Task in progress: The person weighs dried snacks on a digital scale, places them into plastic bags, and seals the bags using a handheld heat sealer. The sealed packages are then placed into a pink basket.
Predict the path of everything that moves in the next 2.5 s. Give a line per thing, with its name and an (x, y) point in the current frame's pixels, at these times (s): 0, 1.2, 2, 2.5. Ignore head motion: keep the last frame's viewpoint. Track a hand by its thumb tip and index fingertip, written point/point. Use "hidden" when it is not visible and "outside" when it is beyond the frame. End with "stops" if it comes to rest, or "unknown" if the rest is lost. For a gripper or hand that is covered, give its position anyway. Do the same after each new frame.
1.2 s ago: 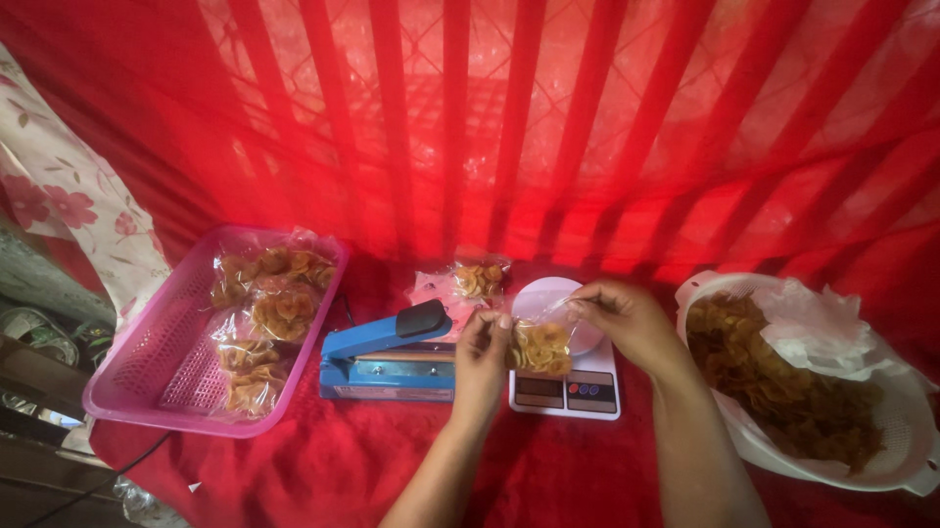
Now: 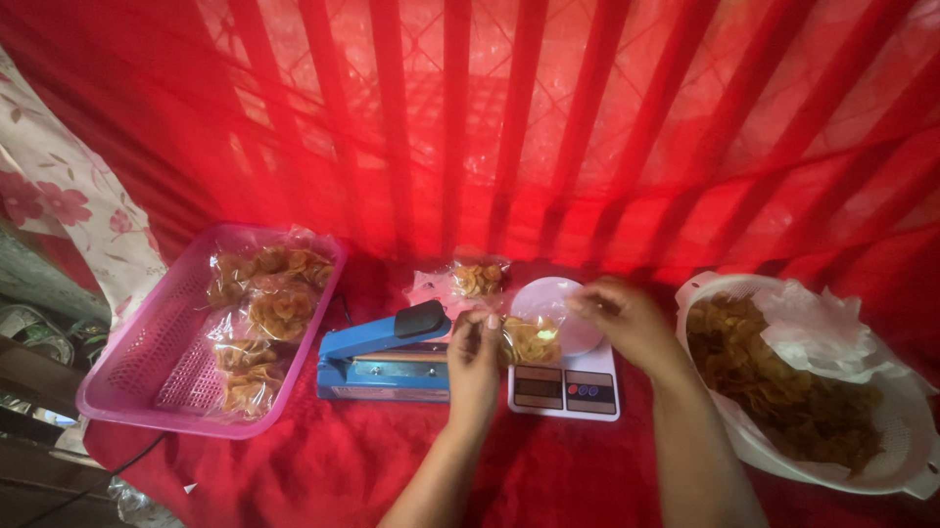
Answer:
left hand: (492, 320)/(496, 321) (498, 322)/(493, 311) (507, 328)/(513, 324) (393, 391)/(389, 365)
right hand: (574, 304)/(570, 304) (524, 330)/(516, 318) (556, 307)/(538, 311) (434, 357)/(414, 349)

